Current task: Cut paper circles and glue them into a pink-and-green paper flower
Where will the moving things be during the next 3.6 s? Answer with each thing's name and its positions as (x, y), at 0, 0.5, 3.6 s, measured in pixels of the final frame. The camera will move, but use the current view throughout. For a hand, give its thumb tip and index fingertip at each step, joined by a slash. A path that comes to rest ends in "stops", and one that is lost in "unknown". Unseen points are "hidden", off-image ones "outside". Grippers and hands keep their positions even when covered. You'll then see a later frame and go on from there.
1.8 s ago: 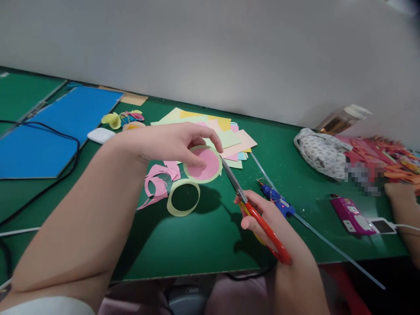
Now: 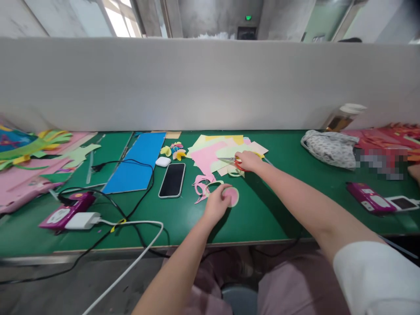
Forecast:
pink paper circle: (230, 196) (217, 182) (178, 178)
light green paper circle: (230, 197) (217, 183) (178, 179)
light green paper ring offcut: (214, 187) (196, 179) (194, 186)
left hand: (228, 197)/(231, 187) (214, 183)/(213, 171) (182, 173)/(181, 166)
right hand: (234, 163)/(235, 158) (254, 177)/(247, 168) outside

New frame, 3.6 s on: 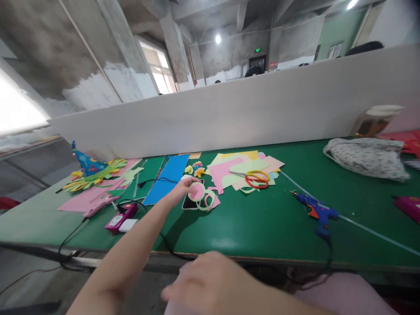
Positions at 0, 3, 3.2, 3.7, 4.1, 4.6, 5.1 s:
pink paper circle: (196, 191) (235, 184) (246, 189) (251, 189) stops
light green paper circle: (196, 192) (235, 184) (245, 189) (251, 189) stops
left hand: (200, 187)/(199, 181) (237, 181)/(227, 174) (247, 187)/(239, 177) (249, 186)/(240, 177) (249, 186)/(241, 177) (255, 194)/(248, 185) (252, 188)/(245, 183)
right hand: outside (256, 196)/(255, 197) (251, 185)/(252, 183) (254, 183)/(256, 190) (253, 183)/(256, 190) (256, 182)/(257, 187) (256, 182)/(256, 187)

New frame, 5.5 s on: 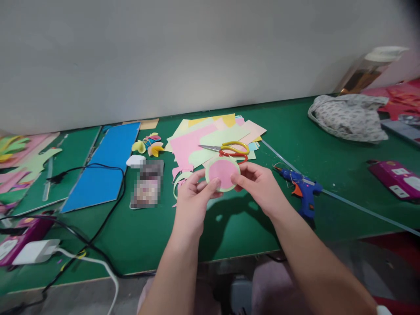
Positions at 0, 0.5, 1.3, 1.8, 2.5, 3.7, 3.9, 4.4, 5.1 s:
red and yellow scissors: (226, 150) (226, 150) (226, 150) (226, 150) (226, 150) (222, 149) (230, 138) (229, 205) (229, 204)
pink paper circle: (223, 174) (224, 175) (226, 177) (236, 171) (244, 172) (193, 163) (182, 162) (187, 168) (193, 170)
light green paper circle: (223, 174) (223, 175) (220, 175) (225, 184) (232, 194) (212, 202) stops
left hand: (223, 179)/(216, 171) (223, 177)/(219, 172) (224, 178)/(218, 171) (231, 181)/(225, 176) (231, 197)/(229, 188) (198, 164)/(194, 163) (188, 165)/(187, 166) (192, 171)/(192, 176) (201, 173)/(200, 176)
right hand: (228, 176)/(231, 178) (229, 174)/(232, 178) (236, 170)/(232, 168) (245, 164)/(243, 166) (253, 164)/(249, 164) (225, 151)/(227, 140) (227, 153)/(236, 137) (217, 220)/(225, 194) (220, 217)/(225, 197)

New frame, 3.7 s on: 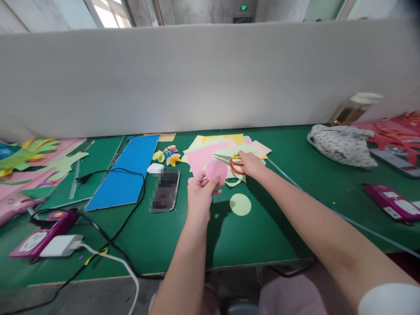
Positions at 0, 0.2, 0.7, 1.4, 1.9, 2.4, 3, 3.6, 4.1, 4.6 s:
red and yellow scissors: (234, 163) (244, 154) (246, 208) (245, 207) (246, 208) (246, 208) (246, 208) (244, 208) (243, 209) (241, 210)
left hand: (222, 173)/(216, 172) (217, 172)/(211, 174) (223, 177)/(220, 181) (227, 179)/(225, 182) (225, 179)/(223, 181) (227, 179)/(224, 182) (228, 179)/(225, 182) (224, 178)/(219, 177) (219, 177)/(211, 173) (212, 176)/(203, 170)
right hand: (236, 165)/(238, 156) (241, 167)/(248, 154) (236, 220)/(241, 201) (239, 218)/(241, 204) (245, 225)/(239, 203) (246, 220)/(239, 203) (245, 219)/(239, 204) (246, 219)/(238, 207) (239, 220)/(237, 208) (242, 222)/(237, 211)

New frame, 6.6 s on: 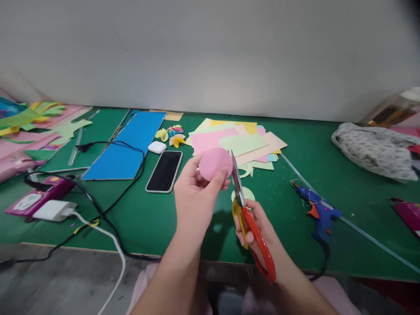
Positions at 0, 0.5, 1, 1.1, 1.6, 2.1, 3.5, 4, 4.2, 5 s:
left hand: (228, 168)/(214, 155) (227, 169)/(213, 153) (220, 166)/(203, 147) (219, 166)/(202, 147) (216, 164)/(198, 147) (216, 165)/(202, 149) (223, 169)/(199, 144) (224, 171)/(202, 145) stops

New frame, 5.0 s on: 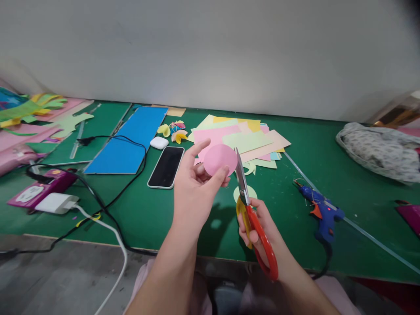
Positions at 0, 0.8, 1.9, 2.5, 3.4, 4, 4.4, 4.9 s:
left hand: (229, 167)/(210, 141) (219, 162)/(200, 138) (229, 166)/(202, 137) (221, 162)/(196, 137) (222, 163)/(202, 139) (223, 164)/(201, 138) (219, 161)/(197, 137) (225, 165)/(200, 137)

